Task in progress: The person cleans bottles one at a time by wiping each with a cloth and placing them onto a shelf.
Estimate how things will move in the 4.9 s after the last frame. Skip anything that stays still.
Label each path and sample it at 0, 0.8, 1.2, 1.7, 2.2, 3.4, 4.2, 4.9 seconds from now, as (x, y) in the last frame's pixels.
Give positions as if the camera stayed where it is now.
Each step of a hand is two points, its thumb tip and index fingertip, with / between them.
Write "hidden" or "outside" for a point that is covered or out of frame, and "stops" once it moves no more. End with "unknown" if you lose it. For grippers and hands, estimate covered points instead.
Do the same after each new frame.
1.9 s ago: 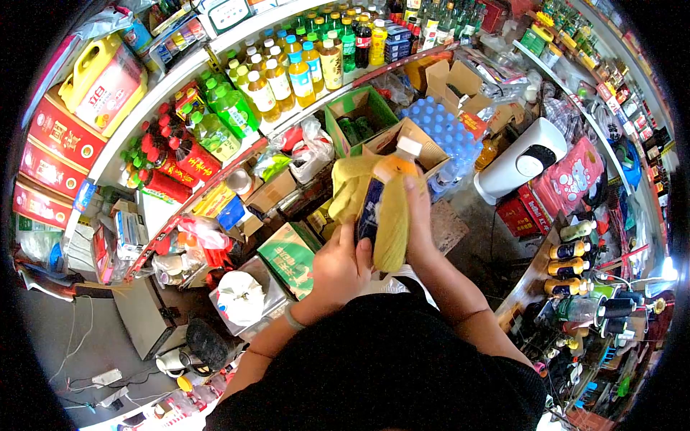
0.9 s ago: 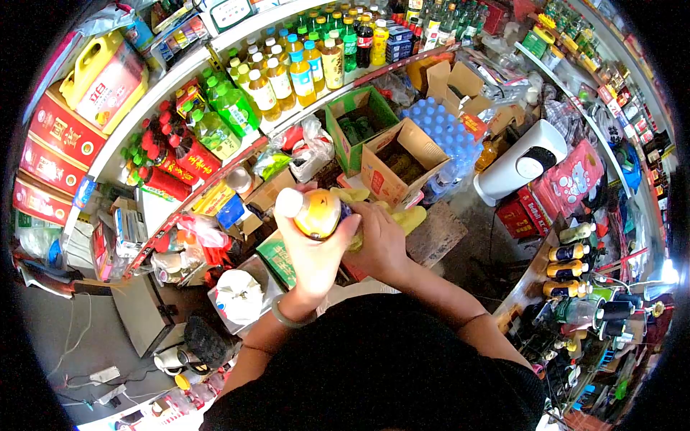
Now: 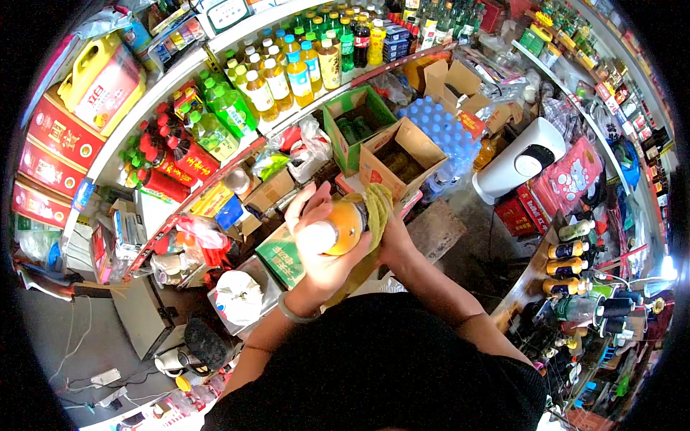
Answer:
yellow cleaning cloth: (375, 215) (376, 219) (358, 212) (329, 265) (323, 237) (376, 251) (424, 253) (577, 285)
orange drink bottle with navy label: (340, 228) (334, 222) (319, 236) (298, 232) (138, 242) (137, 203) (144, 200) (144, 200)
left hand: (366, 232)/(327, 206) (362, 225)/(315, 201) (353, 246)/(306, 214) (318, 246)/(273, 206) (171, 222)/(153, 216) (146, 196)/(131, 199) (181, 219)/(169, 224) (329, 235)/(324, 229)
right hand: (377, 195)/(359, 192) (367, 214)/(370, 205) (357, 214)/(342, 209) (331, 207)/(312, 206) (355, 198)/(337, 201) (412, 227)/(396, 220) (452, 245)/(441, 236) (596, 292)/(597, 292)

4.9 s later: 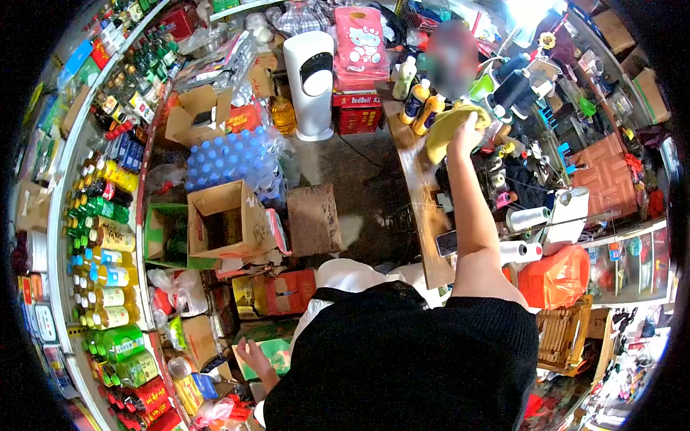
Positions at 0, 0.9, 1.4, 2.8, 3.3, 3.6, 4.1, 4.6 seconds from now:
yellow cleaning cloth: (451, 127) (444, 126) (358, 174) (193, 321) (191, 335) (206, 309) (193, 277) (195, 343)
orange drink bottle with navy label: hidden (440, 132) (350, 185) (223, 336) (232, 343) (215, 316) (235, 316) (227, 350)
left hand: (248, 340)/(243, 338) (288, 308)/(283, 302) (283, 292)/(261, 275) (257, 349)/(212, 354) (240, 392)/(247, 359) (255, 348)/(221, 339) (270, 342)/(231, 343) (201, 385)/(216, 344)
right hand: (474, 112)/(475, 109) (444, 119)/(454, 116) (355, 181)/(359, 158) (185, 337)/(177, 313) (187, 295)/(179, 305) (196, 307)/(195, 313) (187, 286)/(185, 277) (253, 390)/(223, 385)

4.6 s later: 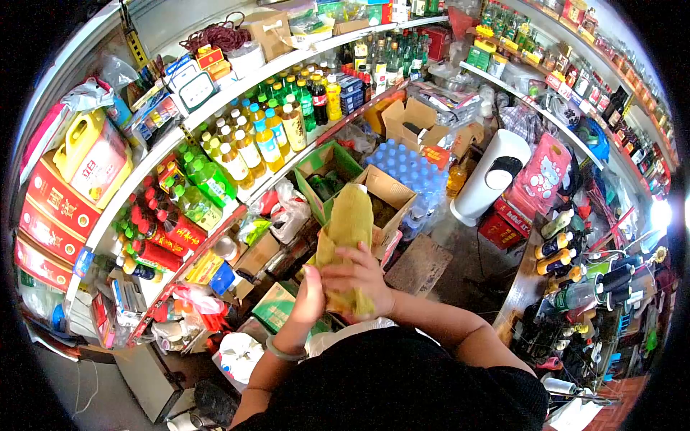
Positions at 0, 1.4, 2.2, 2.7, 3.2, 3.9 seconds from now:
yellow cleaning cloth: (347, 237) (347, 269) (341, 261) (355, 253) (347, 265) (338, 302)
orange drink bottle with navy label: (341, 269) (321, 245) (304, 277) (325, 283) (308, 279) (310, 274)
left hand: (308, 264)/(341, 257) (345, 262)/(302, 230) (320, 277)/(280, 252) (354, 288)/(309, 271) (337, 278)/(296, 259) (319, 288)/(276, 254)
right hand: (339, 308)/(325, 282) (327, 275)/(343, 236) (331, 241)/(318, 241) (345, 242)/(334, 245) (329, 269)/(315, 255) (327, 249)/(310, 255)

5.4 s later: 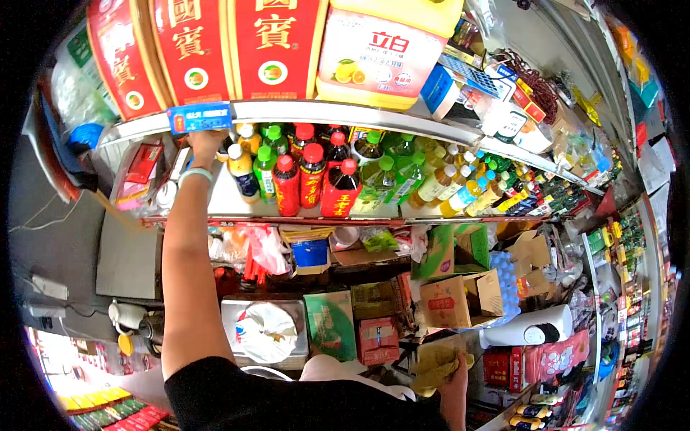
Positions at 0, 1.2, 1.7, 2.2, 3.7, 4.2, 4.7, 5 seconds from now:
yellow cleaning cloth: (437, 364) (458, 376) (493, 408) outside (540, 368) (528, 350) (518, 363) (516, 375)
orange drink bottle with navy label: (527, 423) (527, 423) (527, 423) (527, 423) (451, 369) (439, 353) (430, 368) (433, 363)
left hand: (226, 129)/(215, 112) (249, 134)/(244, 124) (328, 263)/(321, 251) (407, 309)/(405, 300) (497, 387)/(487, 375) (487, 374)/(477, 375) (494, 373)/(484, 368) (493, 391)/(480, 371)
right hand: (463, 351)/(450, 344) (459, 374)/(469, 362) (516, 402)/(511, 401) (562, 428)/outside (536, 365)/(535, 362) (521, 346)/(527, 340) (493, 381)/(503, 368) (510, 373)/(520, 359)

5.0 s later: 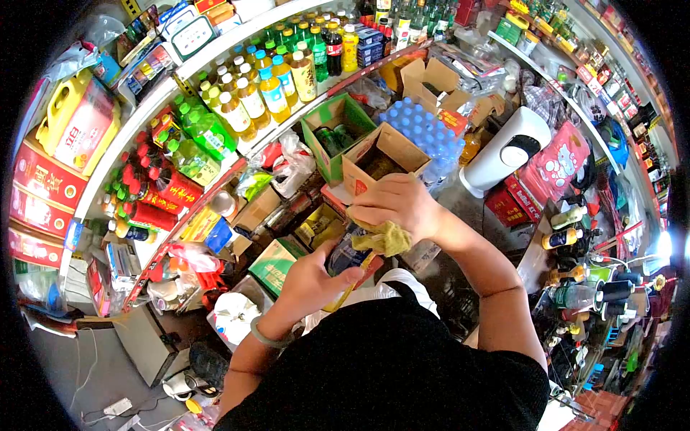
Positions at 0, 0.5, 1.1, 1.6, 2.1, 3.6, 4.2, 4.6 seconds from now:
yellow cleaning cloth: (383, 233) (392, 190) (355, 242) (379, 193) (377, 207) (368, 236) (369, 219) (362, 251)
orange drink bottle with navy label: (351, 259) (353, 235) (342, 202) (354, 231) (344, 210) (337, 233) (374, 253) (347, 232)
left hand: (360, 271)/(342, 250) (356, 260)/(331, 231) (320, 230)/(322, 216) (341, 242)/(340, 231) (327, 231)/(340, 223) (341, 251)/(308, 219) (387, 299)/(356, 273) (346, 259)/(302, 230)
right hand: (372, 235)/(359, 211) (376, 188)/(374, 183) (347, 240)/(370, 192) (365, 187)/(356, 143) (383, 182)/(339, 181) (353, 203)/(337, 208) (367, 215)/(348, 223) (338, 259)/(346, 216)

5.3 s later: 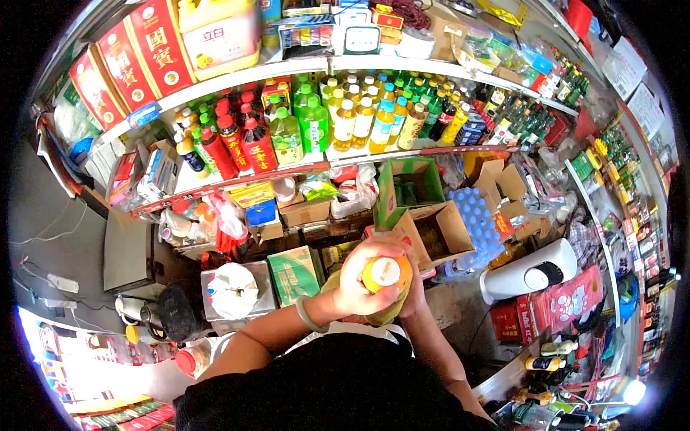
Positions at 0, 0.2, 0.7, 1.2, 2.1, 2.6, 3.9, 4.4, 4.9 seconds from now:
yellow cleaning cloth: (386, 307) (387, 286) (344, 269) (378, 294) (374, 308) (371, 309) (520, 356) (582, 369) (533, 378)
orange drink bottle with navy label: (386, 275) (378, 258) (273, 234) (161, 174) (177, 142) (178, 138) hidden hidden hidden
left hand: (398, 286)/(397, 253) (382, 261)/(378, 228) (273, 229)/(270, 216) (155, 154)/(148, 156) (179, 128)/(173, 126) (180, 123)/(173, 116) (399, 292)/(400, 281) (419, 301)/(416, 292) (423, 310)/(420, 303)
right hand: (415, 251)/(385, 245) (411, 247)/(387, 239) (360, 244)/(349, 244) (402, 272)/(390, 268) (400, 292)/(389, 285) (399, 296)/(389, 289) (542, 358)/(538, 351) (581, 366)/(588, 368) (556, 365)/(562, 363)

